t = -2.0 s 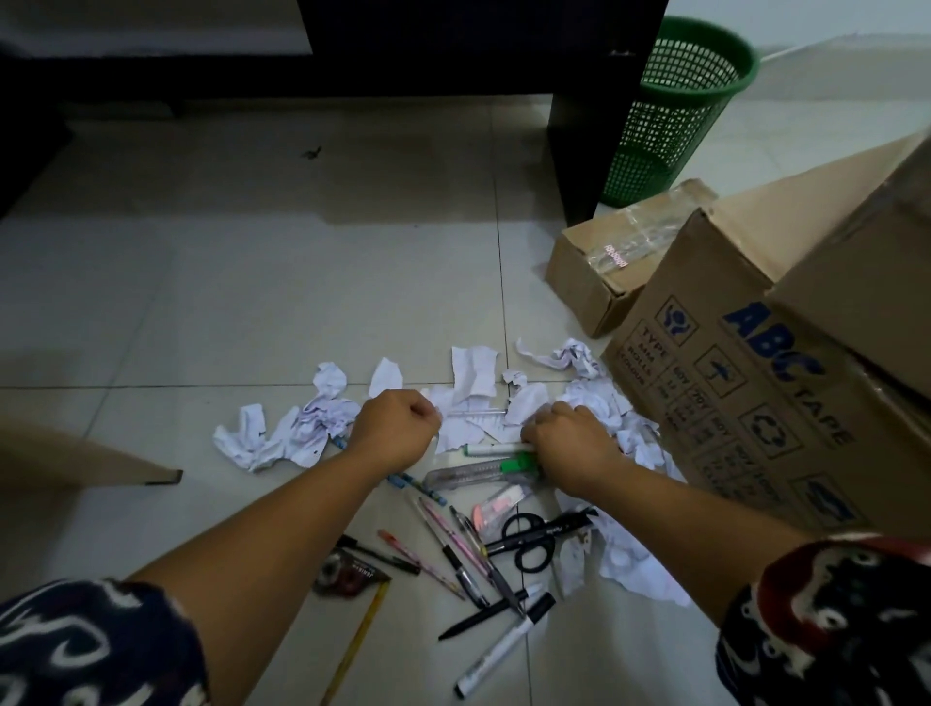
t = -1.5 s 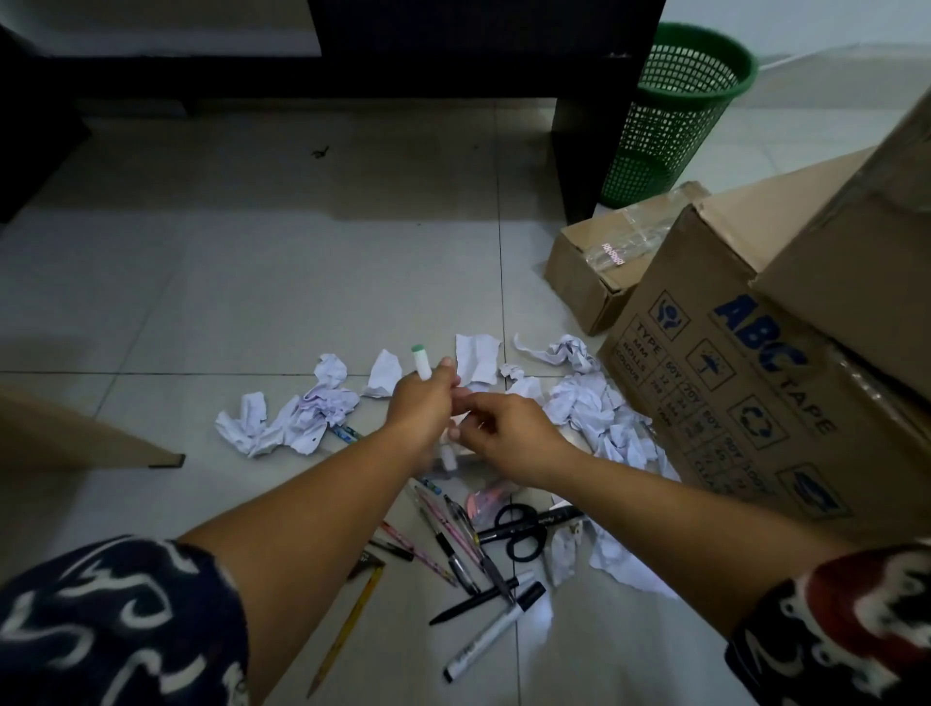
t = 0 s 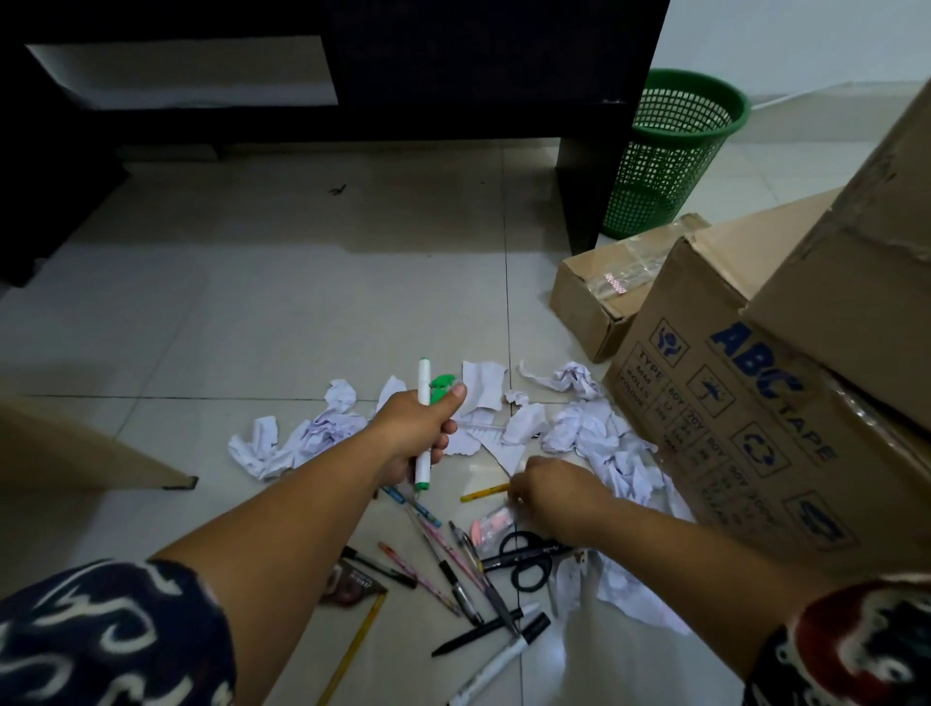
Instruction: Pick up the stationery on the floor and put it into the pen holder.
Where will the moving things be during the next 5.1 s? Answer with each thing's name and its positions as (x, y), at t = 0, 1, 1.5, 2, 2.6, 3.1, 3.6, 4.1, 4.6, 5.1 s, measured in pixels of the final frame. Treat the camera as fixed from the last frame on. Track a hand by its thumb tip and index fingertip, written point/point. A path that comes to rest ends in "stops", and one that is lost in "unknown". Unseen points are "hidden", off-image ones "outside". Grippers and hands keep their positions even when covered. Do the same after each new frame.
white marker with green ends: (423, 424) (403, 426) (261, 471) (237, 479) (328, 445) (390, 445) (382, 452) (370, 447) (377, 439) (400, 460)
green and clear utility knife: (441, 390) (429, 434) (290, 477) (268, 489) (355, 457) (414, 458) (407, 463) (392, 461) (399, 443) (425, 469)
pink and clear utility knife: (493, 524) (402, 407) (259, 435) (235, 441) (332, 408) (401, 412) (397, 416) (380, 415) (384, 404) (404, 425)
dark red correction tape dispenser: (351, 587) (351, 587) (351, 587) (318, 588) (519, 488) hidden hidden hidden hidden hidden
black-handled scissors: (531, 560) (531, 560) (531, 560) (531, 560) (531, 560) (531, 560) (531, 560) (514, 546) (521, 467) (483, 465)
black marker with yellow end: (527, 555) (527, 555) (527, 555) (527, 555) (527, 555) (516, 550) (520, 497) (503, 485) (503, 485) hidden
left hand: (464, 384)/(454, 411) (451, 384)/(437, 402) (308, 433)/(295, 445) (280, 444)/(271, 454) (376, 419)/(362, 423) (435, 424)/(422, 427) (433, 430)/(422, 437) (416, 427)/(407, 432) (422, 416)/(412, 421) (447, 437)/(443, 445)
right hand: (521, 498)/(511, 494) (432, 431)/(418, 431) (365, 530)/(361, 523) (348, 622)/(328, 567) (497, 514)/(504, 482) (561, 613)/(535, 573) (535, 519)/(537, 502) (519, 554)/(513, 519) (519, 450)/(535, 455) (499, 422)/(496, 421)

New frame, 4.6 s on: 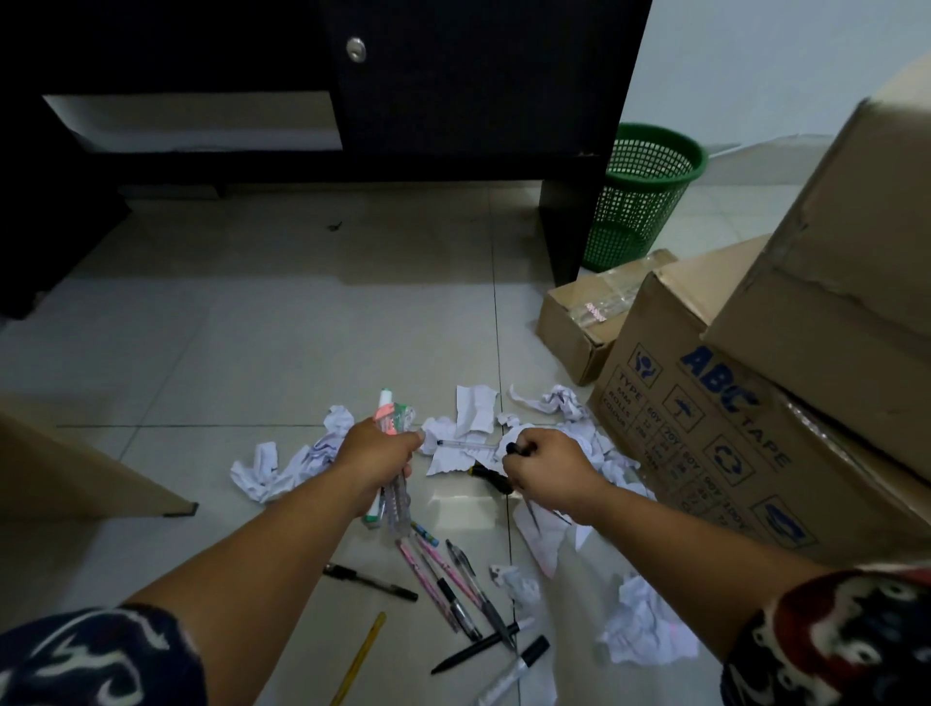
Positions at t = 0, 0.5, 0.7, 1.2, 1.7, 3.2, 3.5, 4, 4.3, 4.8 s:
white marker with green ends: (380, 454) (401, 475) (404, 459) (407, 449) (368, 273) outside outside outside stops
green and clear utility knife: (400, 459) (424, 483) (424, 472) (432, 455) (407, 255) outside outside outside stops
pink and clear utility knife: (387, 421) (405, 441) (409, 427) (408, 414) (375, 258) outside outside outside stops
black-handled scissors: (515, 477) (479, 477) (479, 486) (484, 474) (606, 324) hidden outside outside outside outside
left hand: (422, 432)/(412, 437) (445, 452)/(441, 460) (453, 449)/(445, 445) (451, 417)/(446, 421) (444, 248)/(432, 275) outside outside outside outside outside
right hand: (512, 463)/(527, 467) (493, 436)/(491, 435) (480, 442)/(484, 444) (466, 456)/(461, 448) (549, 283)/(564, 256) unknown

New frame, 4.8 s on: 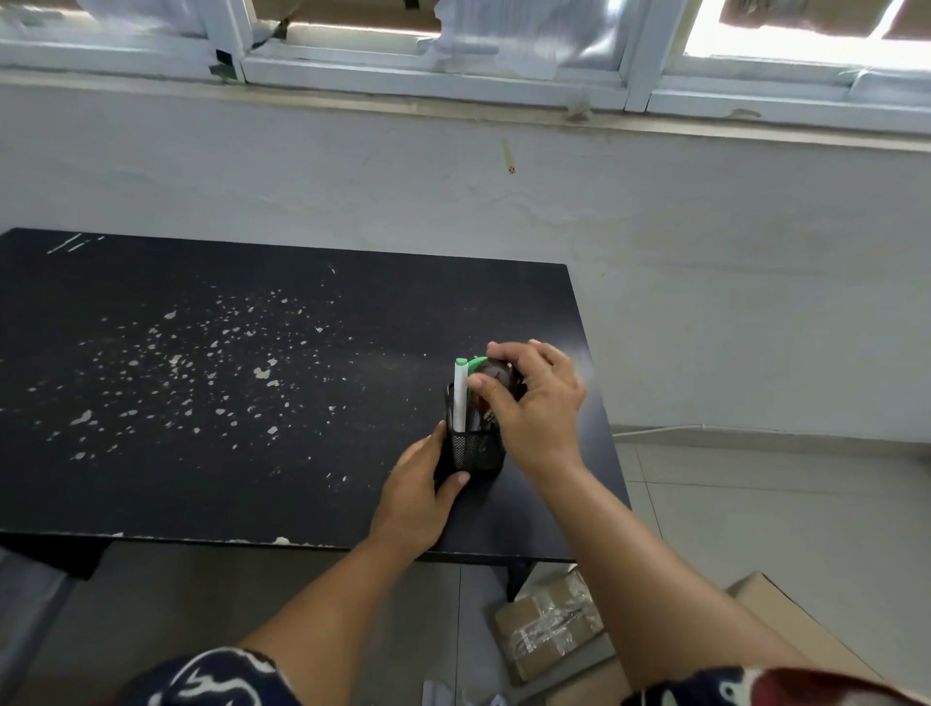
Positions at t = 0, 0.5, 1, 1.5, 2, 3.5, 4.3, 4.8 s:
dark red correction tape dispenser: (495, 383) (479, 434) (479, 434) (479, 434) (479, 434) hidden hidden hidden
left hand: (460, 469)/(451, 417) (457, 464)/(446, 420) (444, 500)/(433, 457) outside/(365, 677) outside outside outside outside
right hand: (467, 374)/(484, 355) (499, 404)/(499, 356) (507, 449)/(546, 390) (525, 695)/(535, 672) outside outside outside outside

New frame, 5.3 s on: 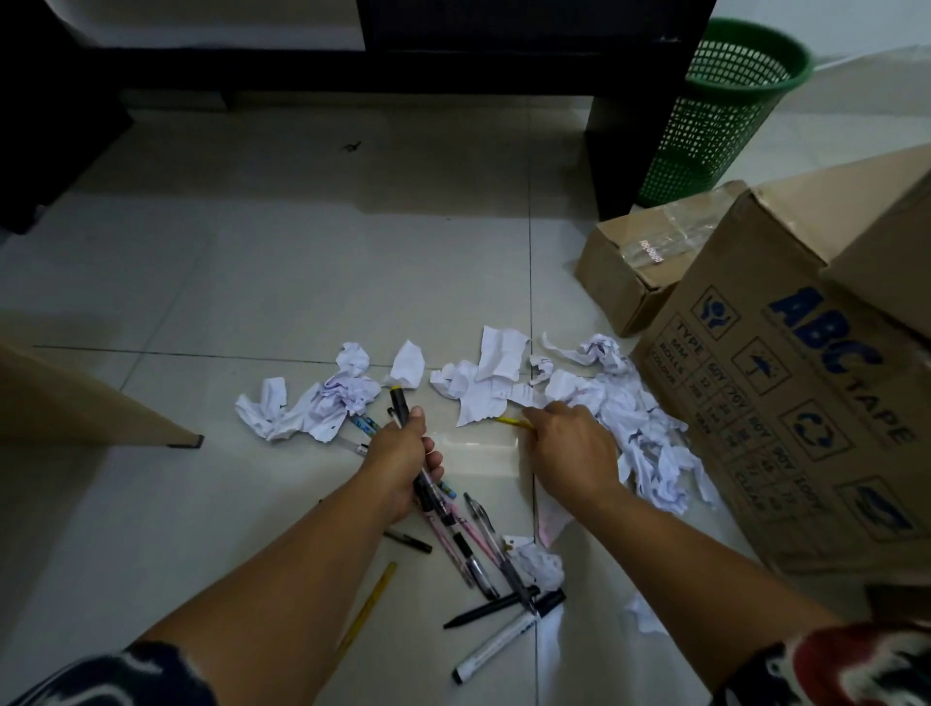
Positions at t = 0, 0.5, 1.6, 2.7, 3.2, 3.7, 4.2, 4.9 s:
black marker with yellow end: (412, 448) (399, 457) (267, 526) (282, 514) (292, 513) (320, 498) (302, 500) (297, 496)
yellow pen: (515, 422) (492, 442) (259, 563) (278, 532) (296, 522) (310, 495) (293, 492) (287, 488)
yellow wooden pencil: (365, 611) (365, 611) (341, 646) (295, 535) (314, 527) (328, 514) (313, 515) (308, 512)
black capped ballpoint pen: (399, 537) (399, 537) (399, 537) (380, 520) (376, 472) (354, 510) (339, 519) (334, 516)
slim clear white pen: (433, 485) (419, 489) (266, 569) hidden hidden hidden hidden hidden
left hand: (419, 410)/(426, 430) (417, 413)/(420, 437) (311, 458)/(312, 486) (330, 455)/(314, 473) (323, 431)/(321, 477) (346, 455)/(342, 468) (329, 456)/(323, 469) (321, 454)/(318, 468)
right hand: (540, 425)/(529, 420) (509, 453)/(508, 460) (393, 581)/(391, 582) (389, 530)/(395, 524) (368, 497)/(373, 492) (386, 483)/(388, 484) (423, 452)/(417, 455) (406, 444)/(393, 428)

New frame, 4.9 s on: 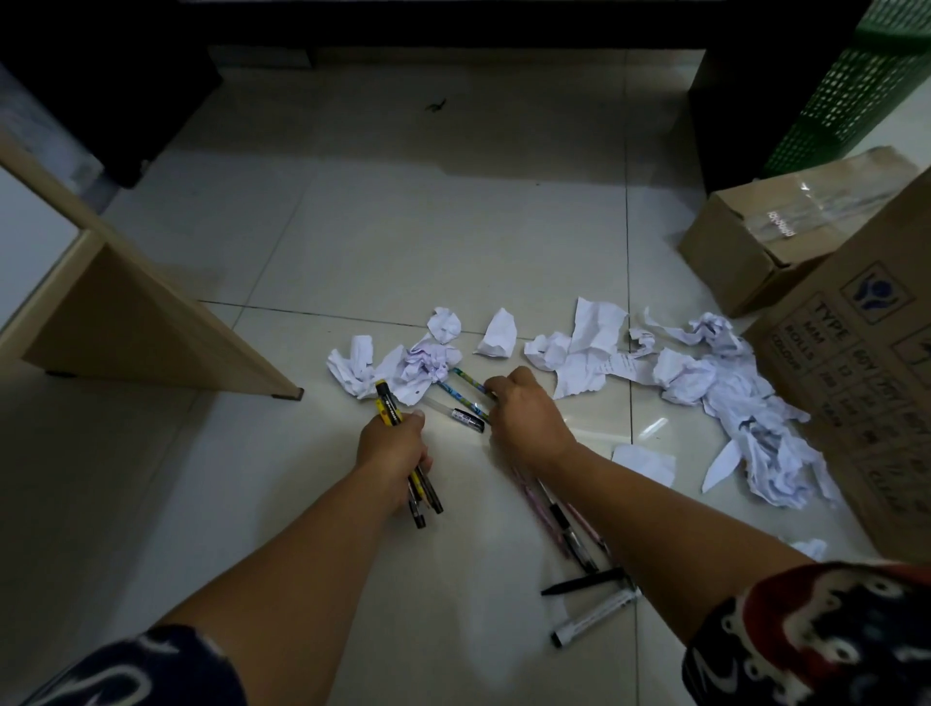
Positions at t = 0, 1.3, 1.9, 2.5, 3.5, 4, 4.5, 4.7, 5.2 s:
black marker with yellow end: (402, 453) (451, 422) hidden hidden hidden hidden hidden hidden hidden
yellow pen: (400, 444) (452, 418) hidden hidden hidden hidden hidden hidden hidden
yellow wooden pencil: (412, 469) (464, 449) hidden hidden hidden hidden hidden hidden hidden
black capped ballpoint pen: (422, 476) (473, 457) hidden hidden hidden hidden hidden hidden hidden
blue patterned pencil: (477, 384) (644, 366) hidden hidden hidden hidden hidden hidden hidden
blue patterned pencil: (467, 402) (626, 358) hidden hidden hidden hidden hidden hidden hidden
left hand: (420, 415)/(418, 428) (477, 383)/(474, 391) unknown
right hand: (503, 411)/(488, 395) (622, 381)/(614, 395) unknown

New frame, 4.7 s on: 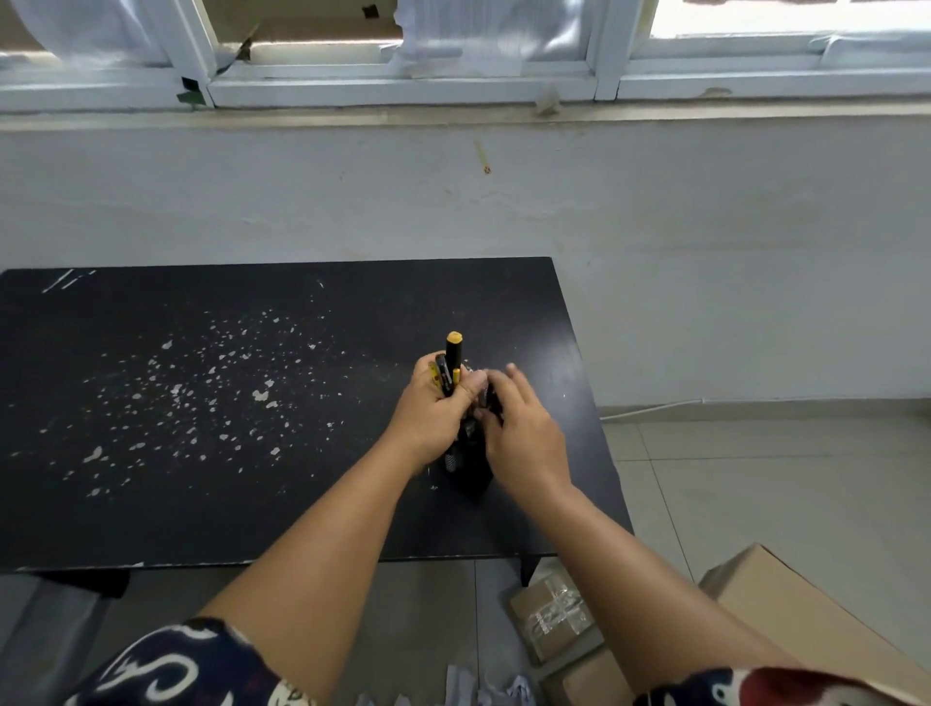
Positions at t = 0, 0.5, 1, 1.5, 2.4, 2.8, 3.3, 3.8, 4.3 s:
black marker with yellow end: (454, 364) (445, 394) (446, 402) (448, 410) hidden hidden hidden hidden hidden
yellow pen: (438, 376) (440, 393) (442, 410) (445, 428) hidden hidden hidden hidden hidden
left hand: (486, 373)/(469, 365) (481, 396)/(465, 378) (442, 377)/(437, 360) (407, 556)/(393, 525) outside outside outside outside outside
right hand: (485, 409)/(483, 378) (485, 464)/(477, 426) (481, 464)/(500, 441) (513, 542)/(531, 494) outside outside outside outside outside

